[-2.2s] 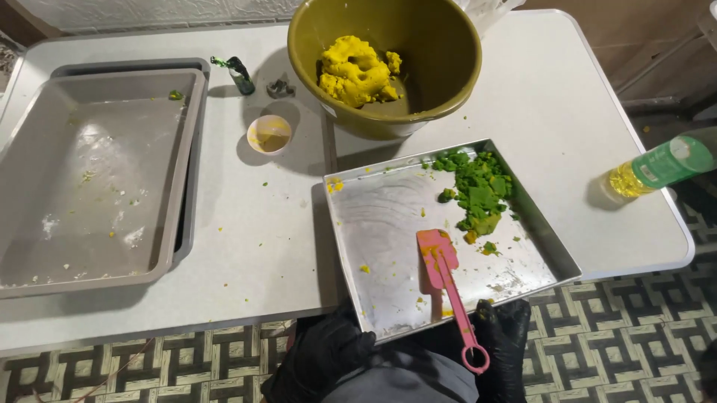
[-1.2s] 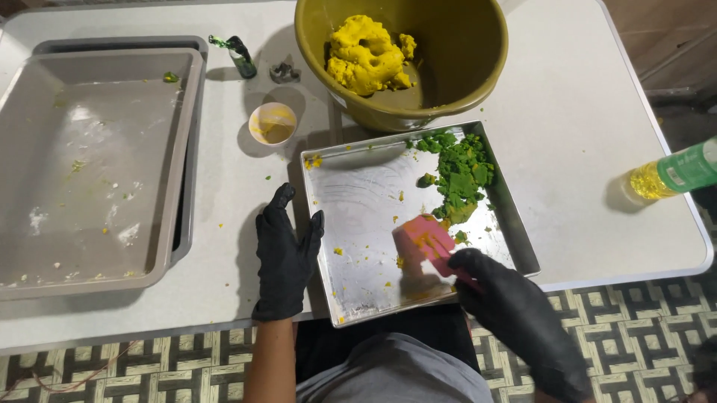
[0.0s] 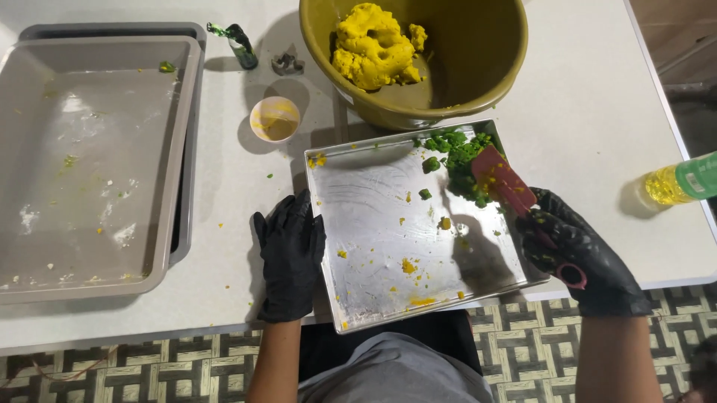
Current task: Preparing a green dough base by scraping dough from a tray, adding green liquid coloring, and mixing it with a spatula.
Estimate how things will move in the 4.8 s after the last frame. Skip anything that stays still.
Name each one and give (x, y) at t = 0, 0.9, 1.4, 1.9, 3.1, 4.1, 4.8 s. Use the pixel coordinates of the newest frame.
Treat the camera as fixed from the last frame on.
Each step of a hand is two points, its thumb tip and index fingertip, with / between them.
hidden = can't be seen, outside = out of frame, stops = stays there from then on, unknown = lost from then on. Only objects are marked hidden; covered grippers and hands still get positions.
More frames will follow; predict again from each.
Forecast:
pink spatula: (522, 205) (510, 211) (462, 219) (515, 246) (508, 185) (503, 261) (524, 196)
right hand: (536, 215)/(532, 192) (520, 230)/(495, 214) (486, 224)/(461, 202) (530, 289)/(515, 296) (524, 202)/(517, 173) (526, 286)/(501, 260) (542, 214)/(532, 216)

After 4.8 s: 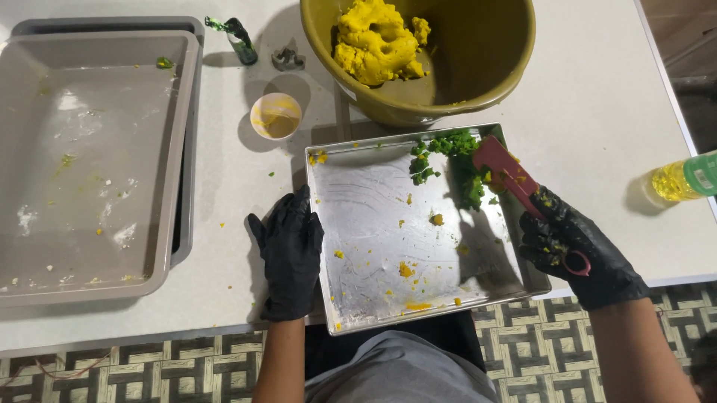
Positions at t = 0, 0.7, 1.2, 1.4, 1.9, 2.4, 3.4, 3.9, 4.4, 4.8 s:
pink spatula: (524, 193) (468, 205) (495, 262) (452, 229) (475, 181) (503, 182) (499, 246) (502, 200) (465, 185) (446, 183)
right hand: (542, 211)/(533, 213) (480, 236)/(468, 203) (524, 265)/(503, 232) (478, 232)/(468, 211) (484, 197)/(484, 173) (520, 212)/(506, 180) (541, 271)/(497, 264) (519, 229)/(496, 200) (504, 214)/(463, 187) (495, 221)/(457, 202)

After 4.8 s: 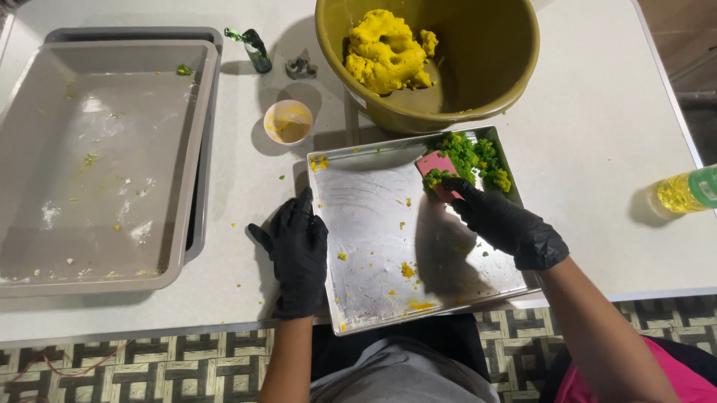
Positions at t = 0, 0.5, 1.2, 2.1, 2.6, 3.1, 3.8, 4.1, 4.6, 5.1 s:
pink spatula: (450, 189) (514, 241) (492, 183) (465, 223) (468, 190) (484, 228) (487, 164) (477, 167) (483, 173) (465, 157)
green dough: (468, 161) (461, 169) (462, 164) (445, 170) (441, 172) (445, 175) (444, 172) (442, 173) (438, 186) (437, 186)
right hand: (499, 227)/(461, 208) (562, 263)/(506, 253) (498, 196)/(494, 168) (492, 249)/(471, 222) (480, 204)/(468, 189) (506, 261)/(473, 220) (500, 172)/(474, 159) (496, 189)/(472, 163) (535, 196)/(495, 187) (481, 158)/(465, 156)

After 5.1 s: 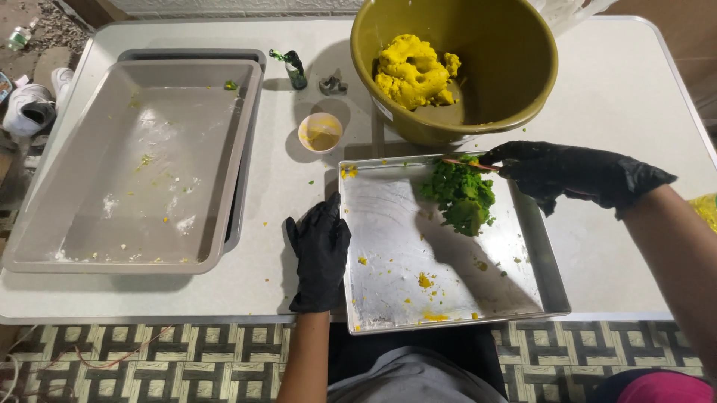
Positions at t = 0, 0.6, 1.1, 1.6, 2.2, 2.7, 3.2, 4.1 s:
pink spatula: (487, 168) (499, 208) (460, 184) (493, 181) (479, 218) (519, 193) (498, 207) (520, 219)
right hand: (503, 169)/(488, 168) (517, 213)/(499, 210) (471, 196)/(457, 190) (508, 183)/(510, 198) (511, 247)/(470, 235) (541, 214)/(518, 198) (523, 219)/(505, 204) (519, 247)/(511, 222)

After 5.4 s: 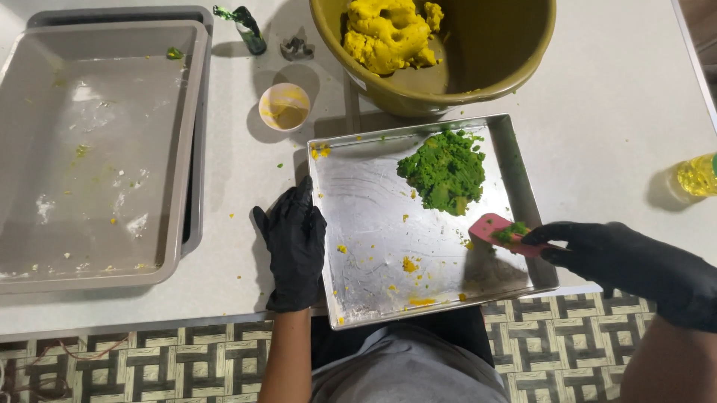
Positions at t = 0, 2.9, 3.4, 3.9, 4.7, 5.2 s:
pink spatula: (520, 241) (489, 146) (467, 195) (450, 161) (495, 175) (453, 195)
green dough: (445, 170) (450, 158) (446, 152) (447, 164) (451, 168) (453, 156)
right hand: (552, 248)/(523, 242) (513, 156)/(493, 138) (507, 200)/(465, 201) (461, 167)/(443, 154) (510, 195)/(482, 175) (458, 196)/(451, 184)

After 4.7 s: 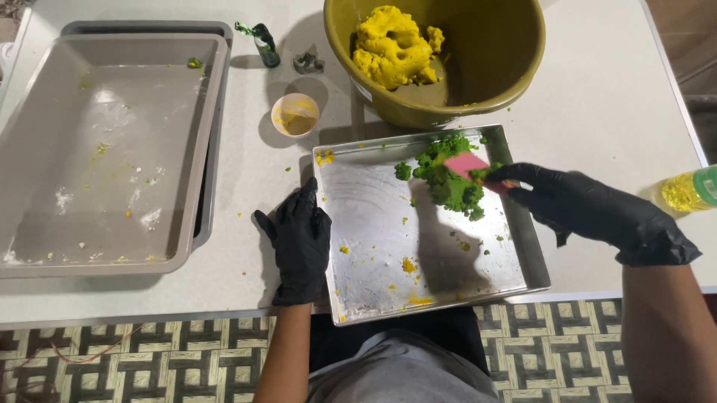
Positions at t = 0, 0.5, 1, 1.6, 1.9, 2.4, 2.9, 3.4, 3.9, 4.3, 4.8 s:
pink spatula: (492, 180) (453, 198) (505, 245) (458, 191) (507, 194) (433, 201) (532, 250) (480, 199) (483, 198) (489, 174) (474, 197)
right hand: (506, 199)/(479, 180) (457, 198)/(451, 189) (528, 255)/(493, 237) (471, 203)/(466, 187) (512, 209)/(505, 199) (461, 208)/(452, 188) (552, 267)/(527, 247) (486, 204)/(475, 202) (492, 216)/(482, 192) (513, 197)/(497, 181) (494, 232)/(503, 251)

